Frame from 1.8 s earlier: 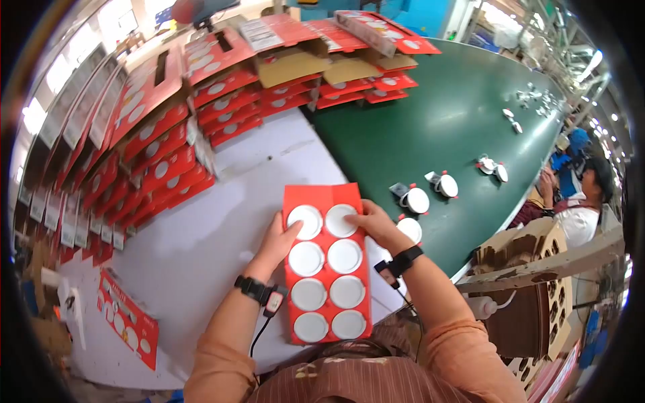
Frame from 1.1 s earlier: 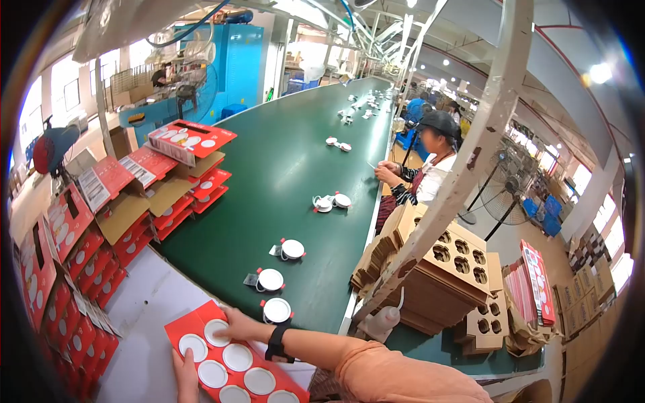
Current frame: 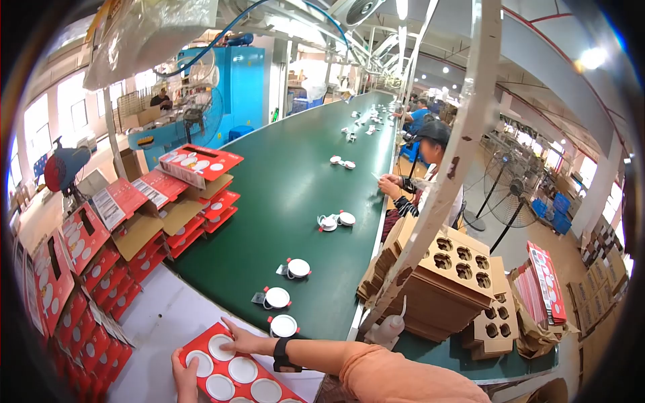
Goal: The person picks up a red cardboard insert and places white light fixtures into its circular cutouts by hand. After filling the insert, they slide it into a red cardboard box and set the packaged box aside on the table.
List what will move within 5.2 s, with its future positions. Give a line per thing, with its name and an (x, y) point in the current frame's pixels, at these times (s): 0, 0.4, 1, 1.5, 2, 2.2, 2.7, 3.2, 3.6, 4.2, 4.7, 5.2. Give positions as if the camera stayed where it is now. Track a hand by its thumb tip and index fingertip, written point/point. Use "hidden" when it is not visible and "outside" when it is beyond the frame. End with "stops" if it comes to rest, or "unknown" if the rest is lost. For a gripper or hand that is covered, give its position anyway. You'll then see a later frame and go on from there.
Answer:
round white light fixture with red clips: (283, 325) (283, 325) (296, 318) (305, 306) stops
left hand: (195, 361)/(181, 347) (197, 363)/(189, 356) (195, 370)/(190, 364) stops
right hand: (221, 347)/(221, 319) (222, 348)/(220, 336) (274, 324)/(265, 318) (274, 330)/(268, 320) (284, 304)/(277, 302) (283, 305)/(277, 303) (266, 321)/(257, 312) (265, 303)/(262, 283) (269, 324)/(260, 305) (268, 324)/(260, 309) (218, 344)/(216, 326) (218, 350)/(220, 340)

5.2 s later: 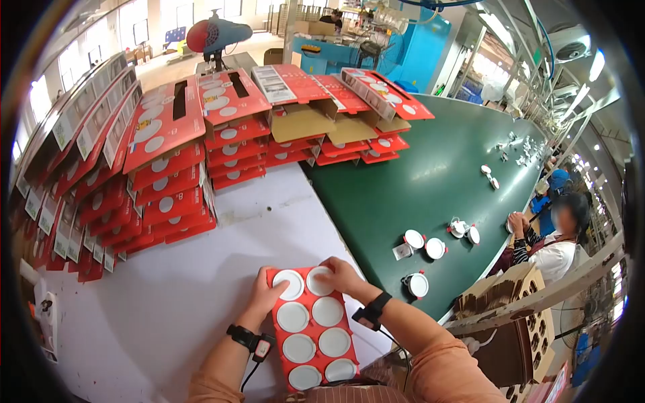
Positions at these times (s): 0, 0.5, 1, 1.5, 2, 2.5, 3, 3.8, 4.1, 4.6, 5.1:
red cardboard insert filled with eight white lights: (313, 329) (315, 329) (319, 333) (318, 333) (319, 333) (307, 332) (298, 321) (309, 333) (319, 347) (320, 343) (324, 327)
red printed Xanlite box: (385, 95) (385, 95) (385, 95) (385, 95) (385, 95) (385, 95) (384, 94) (374, 204) (334, 220) (319, 234) (321, 230)
left hand: (285, 282)/(276, 270) (289, 279)/(280, 264) (296, 281)/(287, 265) (289, 283)/(282, 266) (284, 284)/(278, 266) (274, 285)/(267, 273) (267, 285)/(261, 272) (277, 290)/(274, 280) (291, 297)/(289, 282) (295, 296)/(289, 285) (293, 299)/(293, 290)
right hand: (316, 277)/(321, 267) (334, 276)/(338, 243) (326, 283)/(324, 265) (335, 278)/(338, 264) (332, 266)/(329, 266) (372, 220)/(375, 205) (414, 120)/(413, 111) (400, 215)/(403, 214) (312, 264)/(313, 255) (307, 293)/(305, 286) (356, 305)/(355, 306)

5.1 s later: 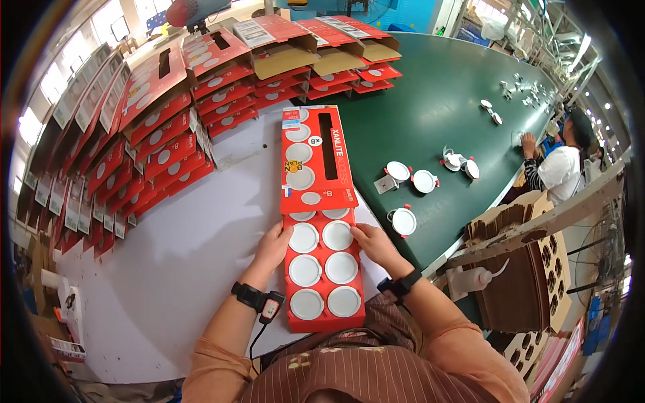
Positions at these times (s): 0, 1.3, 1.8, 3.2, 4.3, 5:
red cardboard insert filled with eight white lights: (324, 254) (310, 237) (290, 238) (266, 250) hidden (235, 289)
red printed Xanlite box: (315, 158) (315, 158) (317, 166) (322, 202) (284, 227) (287, 243)
left hand: (291, 226)/(291, 218) (284, 207)/(281, 206) (234, 267)/(219, 255) (262, 286)/(219, 270) (280, 264)/(267, 230) (265, 297)/(252, 269)
right hand: (355, 227)/(355, 231) (340, 216)/(344, 211) (348, 185)/(345, 182) (352, 151)/(358, 142) (341, 193)/(346, 187) (341, 199)/(345, 191)

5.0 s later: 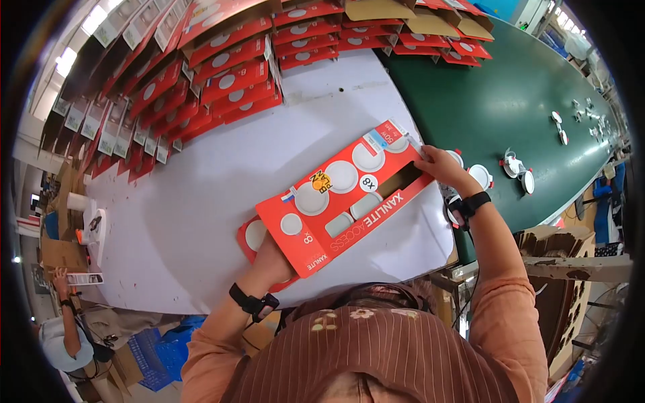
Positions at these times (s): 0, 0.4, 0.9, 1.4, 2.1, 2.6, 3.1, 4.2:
red cardboard insert filled with eight white lights: (287, 237) (284, 244) (280, 257) (289, 242) (285, 242) (284, 244) (300, 243) hidden
red printed Xanlite box: (345, 194) (334, 205) (320, 218) (341, 203) (343, 199) (341, 198) (280, 243) (307, 236)
left hand: (317, 251)/(310, 218) (310, 260)/(302, 231) (265, 278)/(254, 255) (256, 269)/(235, 251) (300, 294)/(296, 280) (251, 274)/(234, 261) (263, 276)/(258, 253) (236, 255)/(221, 231)
right hand: (418, 166)/(422, 159) (378, 227)/(373, 214) (345, 250)/(342, 236) (400, 157)/(406, 160) (402, 156)/(407, 161) (402, 154)/(406, 159) (364, 183)/(369, 182) (516, 277)/(526, 266)

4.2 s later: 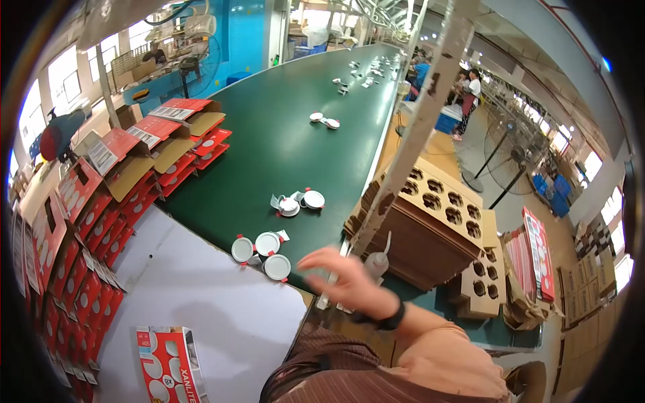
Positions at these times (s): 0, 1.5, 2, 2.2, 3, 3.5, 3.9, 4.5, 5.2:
red printed Xanlite box: (171, 371) outside stops
red cardboard insert with circular cutouts: hidden (313, 323) (231, 369) (232, 365) (233, 347) (225, 361) stops
round white light fixture with red clips: (242, 249) (242, 249) (242, 249) (242, 249) (230, 231) (231, 298) (241, 316) (246, 339) (259, 358)
left hand: outside/(149, 402) (269, 342)/(227, 297) (211, 348)/(198, 311) (215, 345)/(208, 322) (213, 302)/(202, 287) (229, 311)/(216, 288) (226, 332)/(190, 305) (229, 341)/(208, 313) (259, 366)/(249, 345)
right hand: (311, 279)/(305, 267) (422, 343)/(419, 327) (250, 333)/(235, 299) (252, 332)/(243, 315) (230, 232)/(232, 220) (239, 299)/(236, 285) (248, 320)/(243, 303) (260, 338)/(251, 323) (250, 351)/(246, 347)

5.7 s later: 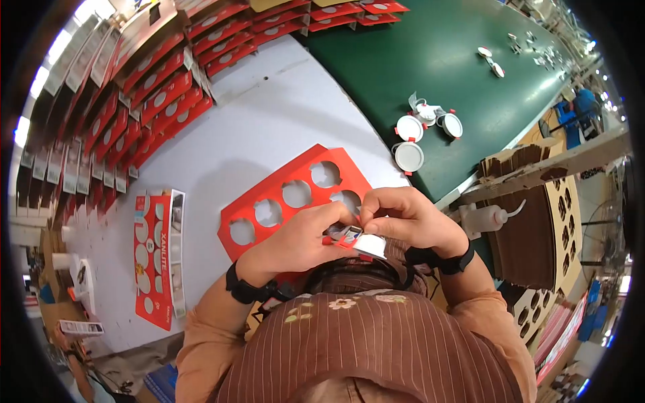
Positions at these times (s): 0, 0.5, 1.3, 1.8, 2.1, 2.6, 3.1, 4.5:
red cardboard insert with circular cutouts: (294, 214) (294, 214) (288, 213) (291, 213) (291, 213) (294, 215) (292, 216) (285, 205)
round white light fixture with red clips: (365, 244) (358, 257) (352, 176) (336, 172) (341, 176) (345, 177) (344, 178) (340, 191)
left hand: (356, 249)/(350, 225) (353, 268)/(354, 242) (294, 191)/(298, 192) (314, 182)/(310, 184) (316, 184)/(313, 185) (318, 187)/(315, 183) (324, 192)/(317, 182) (337, 205)/(322, 201)
right hand: (367, 229)/(366, 226) (363, 236)/(367, 234) (370, 166)/(370, 167) (350, 166)/(358, 166) (356, 170)/(361, 172) (361, 171)/(367, 171) (360, 175)/(368, 174) (359, 190)/(358, 171)

